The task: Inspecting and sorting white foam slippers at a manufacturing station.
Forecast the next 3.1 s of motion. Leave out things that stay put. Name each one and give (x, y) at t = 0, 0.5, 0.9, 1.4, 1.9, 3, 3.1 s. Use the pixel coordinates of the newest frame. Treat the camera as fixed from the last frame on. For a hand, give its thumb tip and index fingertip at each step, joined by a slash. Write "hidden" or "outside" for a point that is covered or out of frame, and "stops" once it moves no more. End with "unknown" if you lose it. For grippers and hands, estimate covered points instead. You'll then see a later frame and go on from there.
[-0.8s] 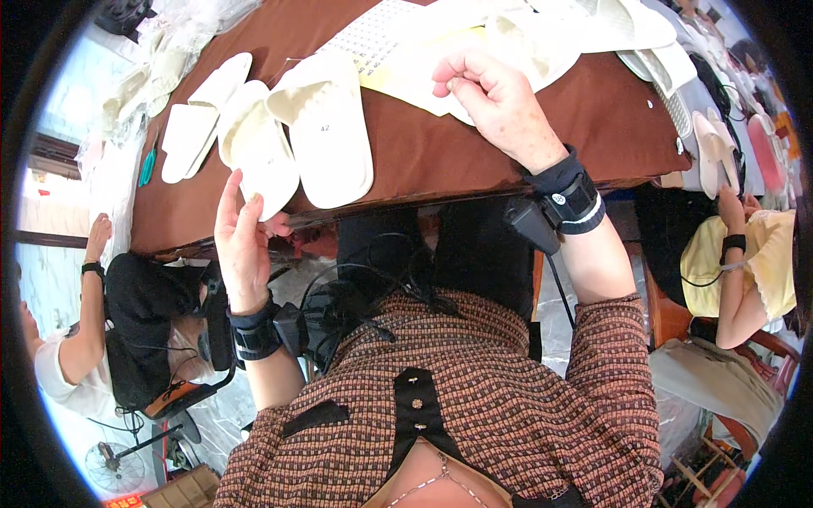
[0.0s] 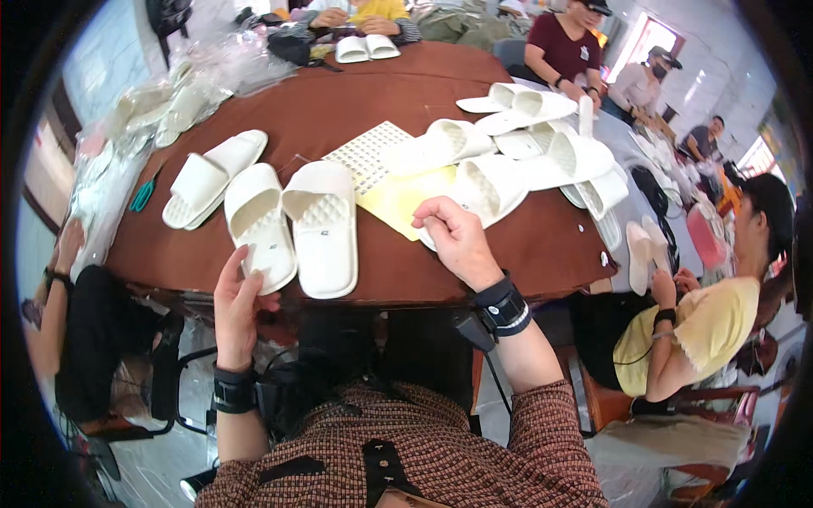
white foam slipper, size 40: (260, 229) (260, 229) (260, 229) (260, 229) (261, 230) (269, 259) (270, 259)
left hand: (256, 273)/(248, 247) (261, 272)/(253, 247) (261, 272)/(253, 247) (262, 273)/(253, 247) (262, 273)/(252, 247) (269, 309)/(267, 295) (271, 310)/(268, 297)
right hand: (429, 218)/(418, 214) (432, 217)/(422, 215) (432, 217)/(423, 216) (433, 216)/(423, 214) (433, 216)/(422, 214) (374, 191)/(361, 181) (365, 185)/(352, 172)

